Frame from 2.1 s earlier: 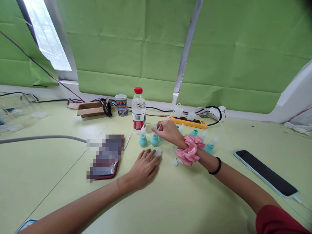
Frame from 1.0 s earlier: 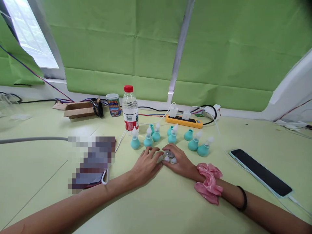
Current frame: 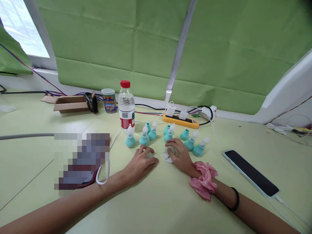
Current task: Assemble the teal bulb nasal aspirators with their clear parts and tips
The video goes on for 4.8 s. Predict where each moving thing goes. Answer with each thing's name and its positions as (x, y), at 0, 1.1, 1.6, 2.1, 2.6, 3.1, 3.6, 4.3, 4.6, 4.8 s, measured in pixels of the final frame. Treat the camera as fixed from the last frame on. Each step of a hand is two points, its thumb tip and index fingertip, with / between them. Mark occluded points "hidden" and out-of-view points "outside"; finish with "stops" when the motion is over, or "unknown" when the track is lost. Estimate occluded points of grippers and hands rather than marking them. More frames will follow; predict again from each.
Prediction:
translucent white aspirator tip: (166, 156) (159, 158) (157, 158) (157, 159) (157, 158) (157, 160) (157, 161) (157, 155) (154, 157) (153, 153)
translucent white aspirator tip: (169, 161) (165, 170) (157, 167) (159, 169) (159, 169) (158, 170) (161, 165) stops
clear plastic connector: hidden (169, 157) (165, 165) (164, 163) (164, 163) hidden hidden hidden hidden (159, 155)
clear plastic connector: (152, 155) (155, 149) (155, 149) (155, 149) (155, 149) (155, 149) (155, 149) (156, 147) (160, 146) (167, 146)
left hand: (155, 163)/(158, 163) (151, 158)/(153, 157) (153, 162)/(155, 165) (156, 165)/(157, 167) (155, 165)/(158, 166) (154, 161)/(156, 161) (153, 157)/(154, 158) (151, 156)/(153, 156) (152, 157)/(152, 157) (152, 156)/(152, 154)
right hand: (170, 149)/(165, 148) (174, 153)/(172, 154) (170, 166)/(164, 169) (168, 164)/(163, 165) (166, 165)/(162, 167) (159, 166)/(155, 157) (159, 166)/(155, 160) (162, 154)/(154, 152) (162, 154)/(157, 151) (159, 158)/(156, 154)

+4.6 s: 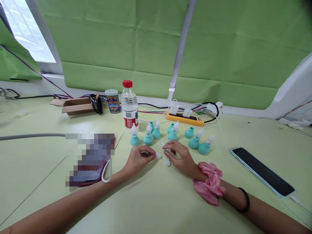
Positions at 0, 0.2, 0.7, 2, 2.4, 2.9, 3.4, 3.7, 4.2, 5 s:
clear plastic connector: hidden (163, 153) (163, 156) (165, 158) (164, 158) (165, 159) (165, 158) (164, 157) (164, 158) (155, 155)
clear plastic connector: (164, 144) (171, 144) stops
left hand: (156, 155)/(156, 156) (156, 154)/(156, 153) (158, 156)/(160, 156) (162, 163)/(163, 156) (163, 163)/(164, 157) (163, 163)/(163, 158) (163, 164)/(164, 155) (163, 164)/(163, 155) (162, 162)/(161, 156) (159, 159)/(155, 155)
right hand: (166, 152)/(162, 149) (164, 157)/(160, 152) (163, 157)/(161, 154) (166, 163)/(162, 158) (166, 161)/(162, 158) (166, 161)/(162, 158) (165, 160)/(162, 154) (165, 160)/(162, 155) (169, 158)/(165, 152) (170, 152)/(166, 150)

